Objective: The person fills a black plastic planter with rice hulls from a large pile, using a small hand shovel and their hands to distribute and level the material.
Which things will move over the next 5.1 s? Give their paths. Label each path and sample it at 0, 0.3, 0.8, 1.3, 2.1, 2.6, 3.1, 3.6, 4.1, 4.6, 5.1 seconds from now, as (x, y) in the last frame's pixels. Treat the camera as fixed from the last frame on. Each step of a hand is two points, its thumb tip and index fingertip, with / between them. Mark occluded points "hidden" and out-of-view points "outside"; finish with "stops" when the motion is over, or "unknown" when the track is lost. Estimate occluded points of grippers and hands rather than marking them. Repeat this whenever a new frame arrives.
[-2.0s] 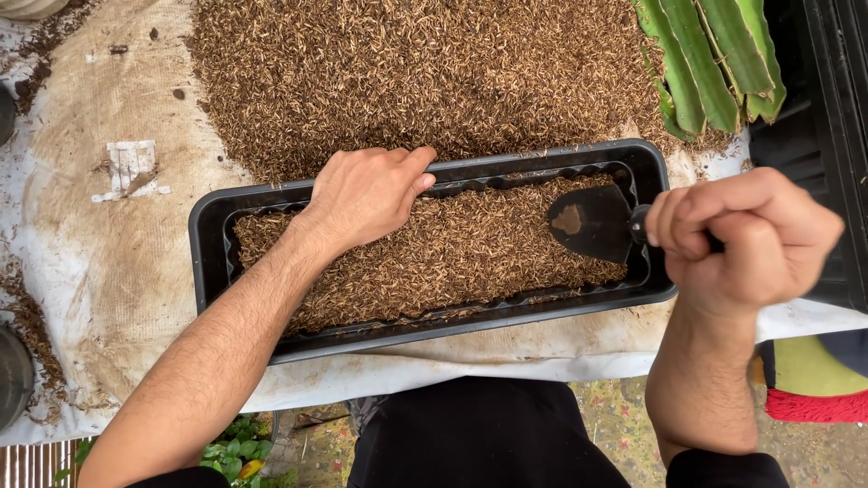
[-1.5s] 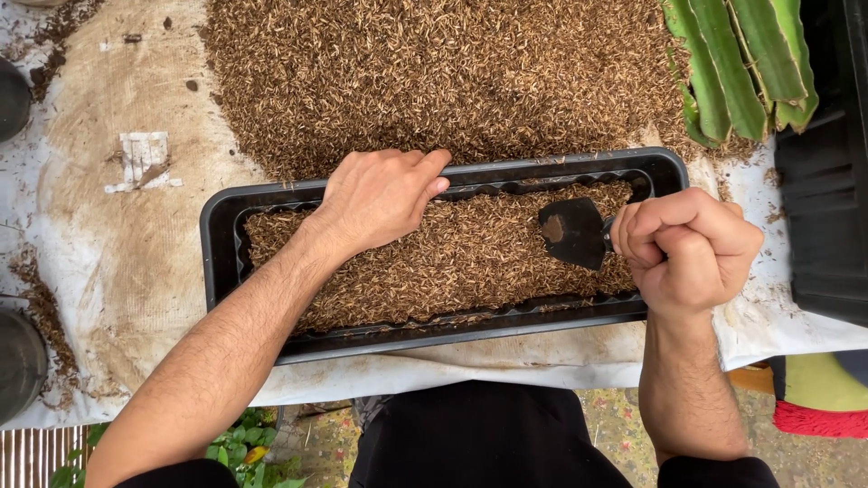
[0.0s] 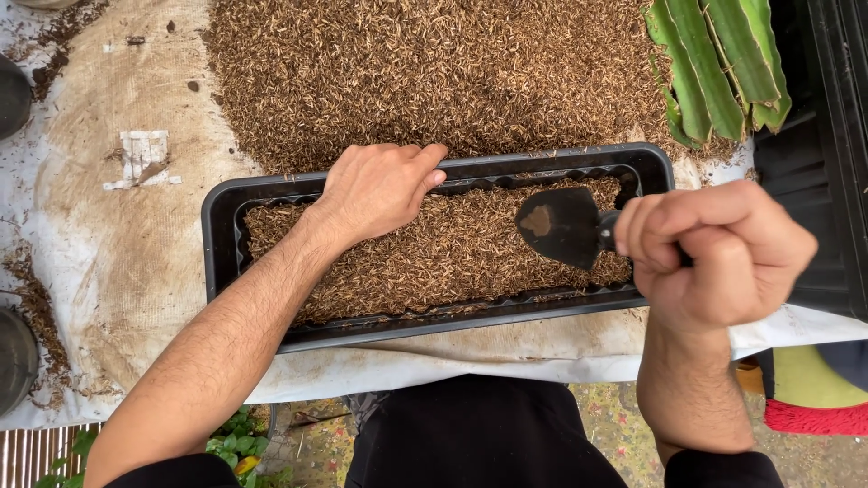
small black hand shovel: (580, 228) (538, 231) (564, 230) (514, 236) (508, 240) (506, 239) (473, 235) (534, 241) (617, 259) (616, 260) (568, 252)
black rectangular plastic planter: (441, 249) (441, 249) (441, 249) (441, 249) (441, 249) (441, 249) (444, 246) (451, 247) (536, 241) (553, 228) (553, 228)
left hand: (441, 173)/(431, 163) (442, 174)/(435, 168) (442, 173)/(433, 168) (444, 177)/(432, 174) (442, 178)/(431, 167) (443, 177)/(431, 167) (445, 176)/(435, 169) (444, 176)/(425, 181) (521, 176)/(527, 160) (423, 168)/(403, 173) (421, 169)/(396, 170)
right hand: (668, 225)/(655, 232) (582, 220)/(565, 236) (645, 212)/(622, 220) (555, 228)/(534, 246) (568, 224)/(552, 233) (570, 221)/(547, 229) (516, 218)/(495, 242) (654, 221)/(639, 240) (787, 276)/(771, 294) (714, 262)/(710, 269) (624, 248)/(614, 260)

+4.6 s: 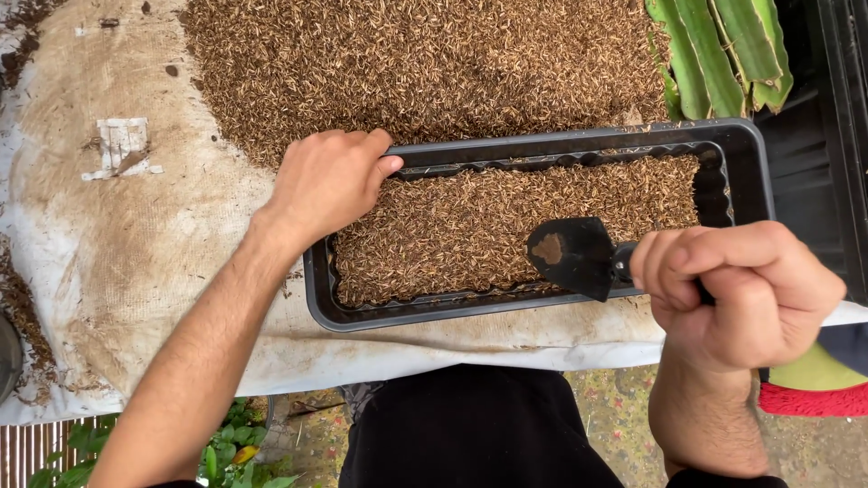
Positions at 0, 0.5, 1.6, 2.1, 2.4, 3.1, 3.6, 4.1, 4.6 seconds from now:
small black hand shovel: (594, 259) (546, 250) (524, 248) (545, 258) (509, 252) (525, 262) (487, 260) (488, 272) (467, 267)
right hand: (694, 261)/(688, 269) (603, 246)/(593, 258) (570, 238)/(553, 250) (630, 259)/(619, 263) (563, 253)/(546, 269) (615, 256)/(599, 263) (529, 250)/(514, 270) (563, 257)/(544, 270) (510, 256)/(491, 273)

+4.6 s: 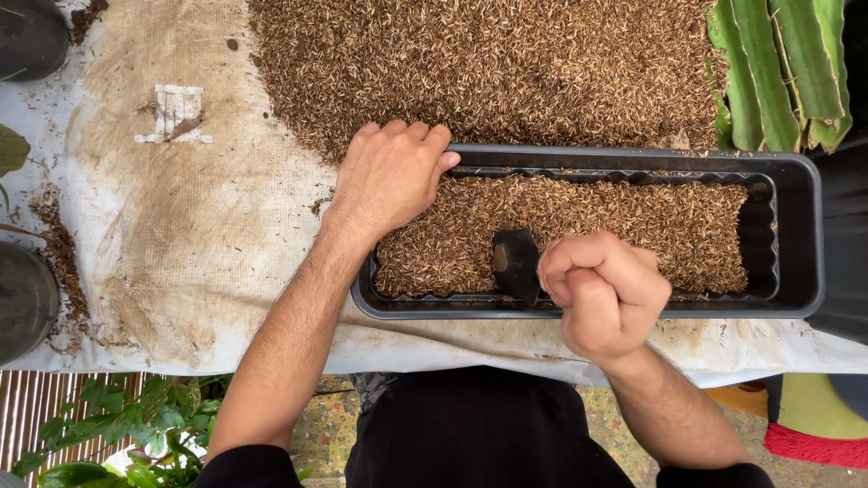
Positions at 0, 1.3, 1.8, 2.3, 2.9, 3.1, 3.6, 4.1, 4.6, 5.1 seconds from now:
small black hand shovel: (523, 266) (527, 272) (486, 268) (508, 276) (457, 274) (467, 266) (446, 268) (442, 262) (418, 262) (424, 256)
left hand: (459, 154)/(437, 150) (459, 154)/(442, 144) (460, 160)/(446, 148) (461, 156)/(438, 152) (463, 166)/(441, 155) (451, 164)/(438, 141) (423, 166)/(424, 134) (412, 164)/(417, 131) (377, 186)/(374, 138) (377, 184)/(375, 135)
right hand: (570, 259)/(548, 275) (619, 245)/(587, 228) (523, 249)/(498, 260) (590, 255)/(569, 264) (499, 256)/(464, 275) (518, 229)/(490, 244) (496, 239)/(466, 259) (478, 231)/(445, 242) (457, 224)/(428, 229) (461, 211)/(427, 222)

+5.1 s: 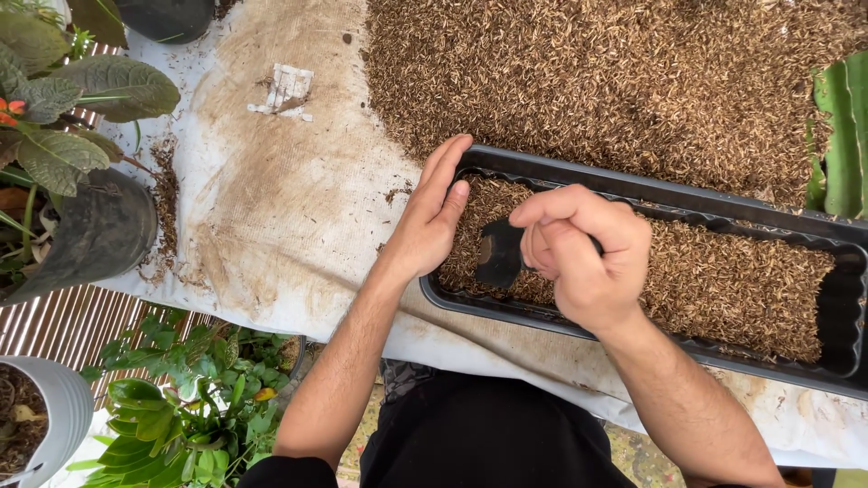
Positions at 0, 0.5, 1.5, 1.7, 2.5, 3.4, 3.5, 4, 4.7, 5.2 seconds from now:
small black hand shovel: (507, 253) (488, 250) (487, 238) (488, 237) (506, 240) (540, 246) (534, 243) (581, 249) (557, 251) (588, 262)
right hand: (552, 218)/(519, 221) (534, 220)/(501, 230) (518, 198)/(493, 211) (532, 197)/(498, 208) (546, 216)/(511, 227) (593, 227)/(558, 240) (578, 233)/(539, 246) (678, 230)/(660, 225) (617, 232)/(587, 242) (663, 258)/(629, 270)

